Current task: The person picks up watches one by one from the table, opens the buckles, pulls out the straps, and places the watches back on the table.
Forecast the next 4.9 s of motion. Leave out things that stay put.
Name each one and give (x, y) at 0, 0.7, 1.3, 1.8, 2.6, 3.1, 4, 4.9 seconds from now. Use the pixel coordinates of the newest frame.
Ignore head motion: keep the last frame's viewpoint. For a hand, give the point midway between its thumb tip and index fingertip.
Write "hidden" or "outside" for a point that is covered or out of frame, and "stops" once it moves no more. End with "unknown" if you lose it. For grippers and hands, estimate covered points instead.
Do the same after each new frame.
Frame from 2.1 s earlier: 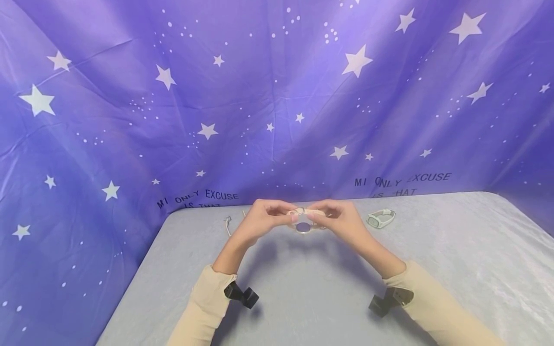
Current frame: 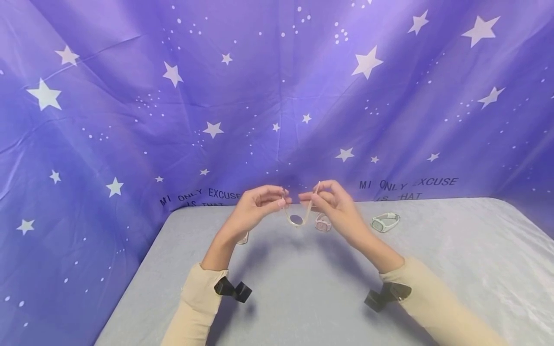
cream round-faced watch: (298, 219) (285, 222) (277, 229) (276, 234) stops
left hand: (289, 200) (277, 197) (271, 206) (271, 213) (276, 216) (277, 217) (278, 219) (277, 223)
right hand: (316, 195) (303, 192) (292, 202) (289, 208) (291, 214) stops

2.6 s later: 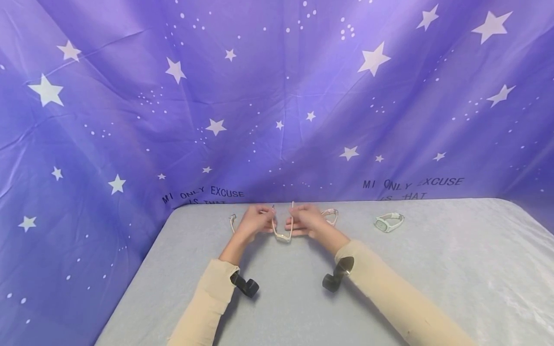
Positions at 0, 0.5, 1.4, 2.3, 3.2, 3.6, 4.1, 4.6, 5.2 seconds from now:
left hand: (279, 215) (280, 216) (281, 218) (280, 222) (279, 221) (280, 221) (280, 222) (279, 221) (280, 196)
right hand: (294, 213) (293, 213) (293, 215) (294, 216) (292, 216) (293, 216) (293, 216) (293, 217) (298, 200)

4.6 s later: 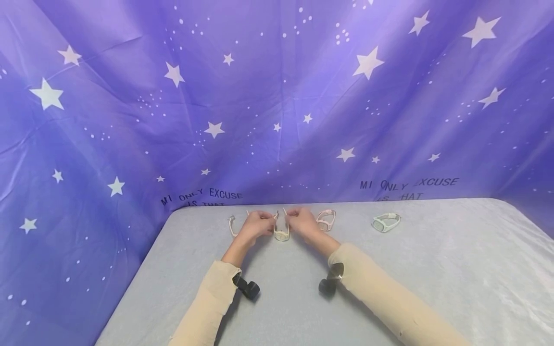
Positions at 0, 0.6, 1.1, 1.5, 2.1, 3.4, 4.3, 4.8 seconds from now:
left hand: (277, 222) (278, 197) (299, 193) (315, 204) (322, 213) (325, 221) (324, 222) (320, 215)
right hand: (291, 217) (295, 201) (324, 186) (336, 194) (339, 214) (335, 220) (332, 221) (330, 214)

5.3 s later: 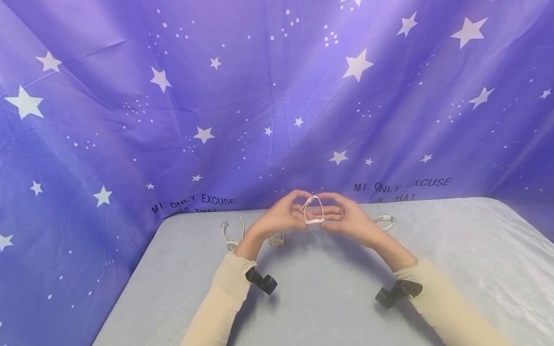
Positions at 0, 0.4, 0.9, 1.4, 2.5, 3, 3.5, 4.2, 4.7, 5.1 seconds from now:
pink square-faced watch: (313, 210) (314, 213) (313, 216) (314, 220) (315, 221) (315, 224) (316, 226) (316, 230) (315, 232) (315, 235)
left hand: (314, 213) (315, 214) (315, 214) (317, 221) (312, 224) (313, 225) (317, 226) (318, 228) stops
right hand: (324, 212) (325, 216) (323, 214) (323, 218) (327, 220) (326, 223) (325, 224) stops

